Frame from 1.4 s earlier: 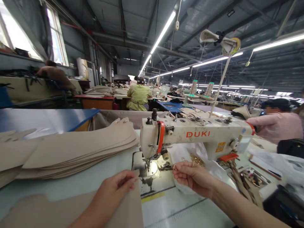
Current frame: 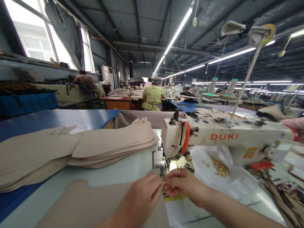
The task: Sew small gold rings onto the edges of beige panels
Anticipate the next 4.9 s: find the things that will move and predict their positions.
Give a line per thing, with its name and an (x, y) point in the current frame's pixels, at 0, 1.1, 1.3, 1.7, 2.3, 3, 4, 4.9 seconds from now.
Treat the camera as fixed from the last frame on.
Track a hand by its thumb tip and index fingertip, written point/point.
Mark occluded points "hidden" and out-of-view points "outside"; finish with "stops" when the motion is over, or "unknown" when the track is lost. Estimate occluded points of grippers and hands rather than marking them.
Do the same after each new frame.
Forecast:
left hand: (160, 184)/(161, 194) (157, 182)/(159, 189) (157, 181)/(159, 188) (157, 181)/(158, 189) (156, 181)/(158, 187) (157, 181)/(159, 189) (158, 181)/(159, 188) (165, 176)/(159, 186)
right hand: (164, 183)/(165, 182) (163, 179)/(163, 179) (163, 180)/(162, 178) (160, 179)/(161, 181) (159, 180)/(161, 180) (163, 181)/(161, 180) (163, 183)/(158, 184) unknown

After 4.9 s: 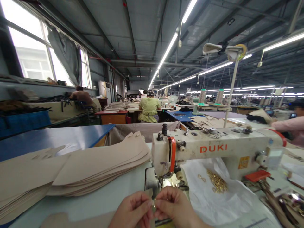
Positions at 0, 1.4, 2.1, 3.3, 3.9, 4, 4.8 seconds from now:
small gold ring: (154, 203) (151, 209) (153, 208) (155, 206) (155, 204) (154, 205) (152, 208)
left hand: (155, 200)/(150, 213) (147, 219)/(144, 215) (150, 212)/(146, 211) (155, 209)/(155, 214) (152, 208)/(154, 209) (148, 205)/(151, 199) (152, 212)/(158, 203)

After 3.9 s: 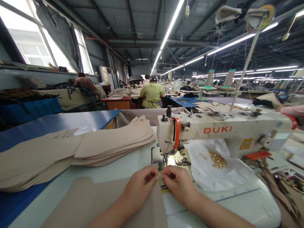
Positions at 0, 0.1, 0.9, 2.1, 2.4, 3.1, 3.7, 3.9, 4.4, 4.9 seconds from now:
beige fabric panel: (105, 204) (105, 204) (105, 204) (116, 223) (117, 224) (120, 218) (124, 214) (124, 213) (127, 208) (130, 194)
left hand: (157, 176)/(159, 177) (154, 174)/(156, 170) (157, 179)/(162, 173) (160, 177)/(163, 183) (161, 176)/(163, 184) (160, 177)/(163, 183) stops
right hand: (165, 177)/(161, 181) (166, 177)/(163, 180) (165, 178)/(165, 178) (164, 178)/(166, 178) (165, 177)/(166, 177) (171, 181)/(168, 184) (170, 182)/(170, 185) (170, 183)/(169, 183) (172, 193)/(171, 191) (167, 195)/(170, 195)

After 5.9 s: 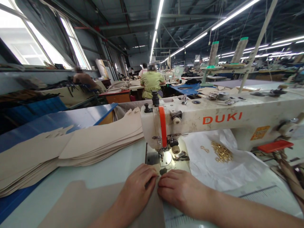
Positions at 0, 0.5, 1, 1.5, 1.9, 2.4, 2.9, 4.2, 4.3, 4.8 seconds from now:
beige fabric panel: (105, 205) (103, 206) (101, 211) (98, 218) (96, 220) (108, 198) (117, 181) (114, 191) (114, 190) (118, 179)
left hand: (154, 176)/(158, 182) (155, 176)/(158, 183) (154, 177)/(158, 182) (154, 177)/(158, 182) (152, 181)/(160, 181) (157, 173)/(164, 172) (158, 161)/(164, 161) (156, 167)/(162, 160) stops
right hand: (161, 200)/(163, 198) (160, 199)/(162, 199) (161, 194)/(159, 193) (161, 191)/(160, 191) (160, 191)/(160, 191) (163, 181)/(165, 181) (165, 169)/(163, 168) (165, 180)/(164, 177) (165, 180)/(164, 178) (163, 176)/(164, 175)

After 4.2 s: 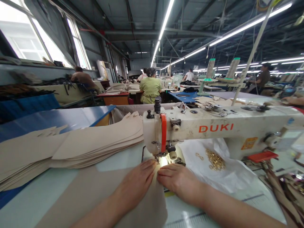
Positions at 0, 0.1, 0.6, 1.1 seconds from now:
beige fabric panel: (108, 196) (109, 194) (113, 183) (113, 185)

